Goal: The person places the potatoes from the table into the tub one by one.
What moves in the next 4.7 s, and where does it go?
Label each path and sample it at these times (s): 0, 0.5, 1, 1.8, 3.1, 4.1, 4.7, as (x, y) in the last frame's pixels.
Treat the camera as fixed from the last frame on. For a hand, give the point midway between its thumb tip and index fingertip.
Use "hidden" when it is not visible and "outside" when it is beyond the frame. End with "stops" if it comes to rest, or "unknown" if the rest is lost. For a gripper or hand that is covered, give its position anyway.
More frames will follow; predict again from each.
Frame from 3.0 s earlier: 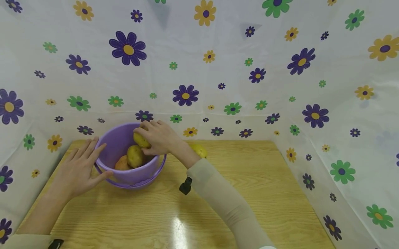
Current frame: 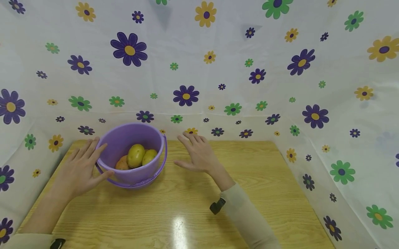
right hand: (179, 148) (187, 149) (190, 149) stops

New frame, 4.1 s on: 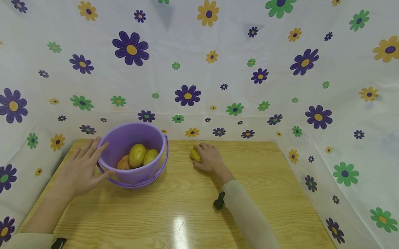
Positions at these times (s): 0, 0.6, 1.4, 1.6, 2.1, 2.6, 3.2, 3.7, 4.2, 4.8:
yellow potato: (196, 154) (195, 154) (191, 151) (190, 150) (186, 145) (184, 140) (179, 137) (169, 137) (160, 140) (150, 144)
right hand: (195, 152) (193, 152) (190, 148) (189, 147) (185, 143) (183, 137) (177, 134) (167, 135) (158, 138) (147, 143)

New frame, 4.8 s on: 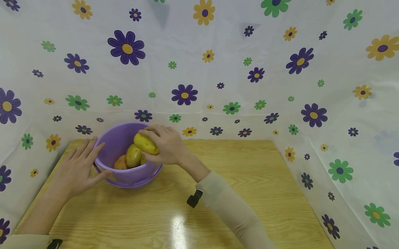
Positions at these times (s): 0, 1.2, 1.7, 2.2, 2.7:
yellow potato: (147, 144) (133, 152) (125, 164) stops
right hand: (144, 142) (131, 151) (130, 153) (135, 153) (145, 151)

